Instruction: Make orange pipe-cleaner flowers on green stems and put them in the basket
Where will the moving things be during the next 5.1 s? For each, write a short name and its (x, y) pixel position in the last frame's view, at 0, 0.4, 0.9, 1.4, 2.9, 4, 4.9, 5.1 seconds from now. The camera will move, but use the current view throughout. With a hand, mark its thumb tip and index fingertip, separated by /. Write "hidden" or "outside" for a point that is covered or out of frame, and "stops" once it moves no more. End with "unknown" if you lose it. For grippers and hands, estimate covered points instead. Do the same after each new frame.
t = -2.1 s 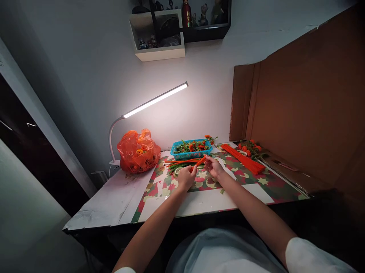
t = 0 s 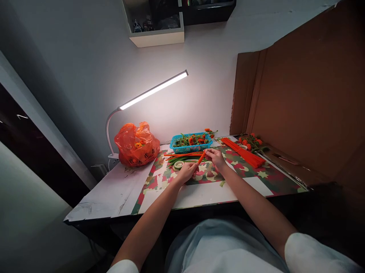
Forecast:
orange pipe-cleaner piece: (201, 158) (200, 158) (201, 160) (201, 161) (201, 162) (199, 152) (191, 157) (191, 160)
left hand: (198, 162)/(198, 171) (197, 164)/(198, 167) (198, 168)/(199, 174) (198, 168)/(199, 174) (198, 170)/(198, 175) (190, 154)/(188, 153) (178, 149)/(179, 149) (178, 149)/(179, 148)
right hand: (204, 151)/(204, 151) (204, 152)/(204, 152) (202, 153)/(203, 154) (202, 154)/(203, 155) (201, 156)/(202, 158) (210, 147)/(212, 148) (202, 160)/(200, 162) (200, 164)/(197, 165)

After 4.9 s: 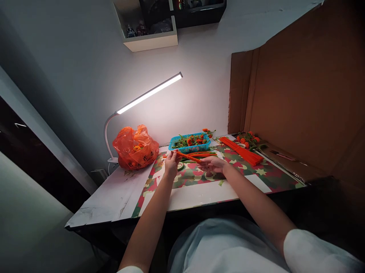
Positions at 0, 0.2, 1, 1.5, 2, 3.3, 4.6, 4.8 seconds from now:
left hand: (176, 150)/(177, 150) (176, 150)/(178, 149) (187, 155)/(187, 157) (189, 156)/(188, 160) (188, 156)/(187, 161) (186, 154)/(182, 157) stops
right hand: (200, 161)/(199, 162) (199, 165)/(196, 166) (195, 167)/(194, 170) (194, 168)/(197, 170) (195, 167)/(197, 169) (191, 168)/(195, 169) stops

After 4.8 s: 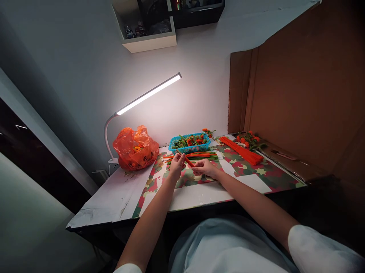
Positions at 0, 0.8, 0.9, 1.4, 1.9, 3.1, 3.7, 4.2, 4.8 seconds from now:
left hand: (186, 153)/(182, 158) (186, 154)/(182, 160) (185, 154)/(182, 159) (184, 153)/(184, 155) (183, 154)/(182, 158) (181, 152)/(182, 151) (180, 151)/(181, 153) (192, 157)/(192, 159) (182, 152)/(182, 155)

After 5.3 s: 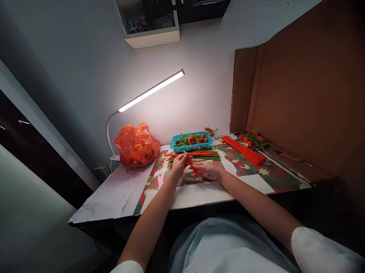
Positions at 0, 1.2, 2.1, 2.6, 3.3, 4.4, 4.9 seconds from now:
orange pipe-cleaner piece: (192, 165) (193, 160) (193, 159) (192, 161) (190, 159) stops
left hand: (189, 153)/(190, 155) (195, 160)/(195, 160) (192, 159)/(195, 156) (192, 162)/(195, 159) (192, 161)/(192, 160) (196, 161)/(193, 163) (188, 154)/(190, 149)

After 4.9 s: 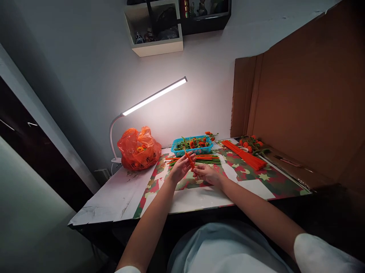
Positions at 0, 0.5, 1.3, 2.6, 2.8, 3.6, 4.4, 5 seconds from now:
orange pipe-cleaner piece: (190, 161) (189, 163) (190, 164) (185, 165) (186, 165) (174, 158) (169, 160) (165, 161)
left hand: (189, 158)/(191, 153) (191, 160)/(190, 160) (187, 155)/(187, 157) (178, 154)/(180, 157) (177, 153)/(179, 155) (185, 158)/(181, 155) unknown
right hand: (194, 170)/(192, 171) (193, 172)/(193, 174) (193, 171)/(192, 173) (192, 167)/(192, 173) (192, 168)/(192, 174) (200, 160)/(206, 166) (194, 164)/(194, 164) (196, 147)/(195, 147)

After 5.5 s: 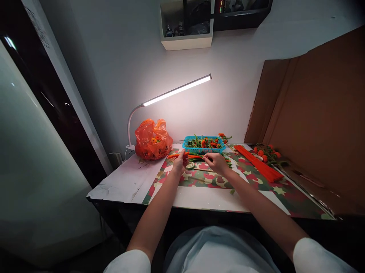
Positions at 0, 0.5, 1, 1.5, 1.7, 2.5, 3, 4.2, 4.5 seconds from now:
orange pipe-cleaner piece: (177, 156) (174, 154) (184, 155) (181, 155) (185, 155) (188, 156) (187, 156) (206, 165) (203, 167)
green flower stem: (198, 157) (198, 158) (197, 160) (197, 160) (195, 159) (179, 149) (179, 150) (220, 155) (215, 153)
left hand: (185, 148)/(186, 153) (185, 148)/(183, 155) (196, 153)/(192, 159) (188, 148)/(189, 157) (194, 152)/(193, 160) (198, 153)/(197, 161) (187, 148)/(187, 151) (208, 162)/(206, 158) (201, 156)/(198, 152)
right hand: (204, 157)/(203, 161) (206, 159)/(206, 164) (201, 162)/(201, 167) (203, 162)/(202, 166) (200, 164)/(199, 168) (201, 166)/(202, 172) (210, 160)/(204, 157) (214, 150)/(213, 155) (212, 152)/(211, 154)

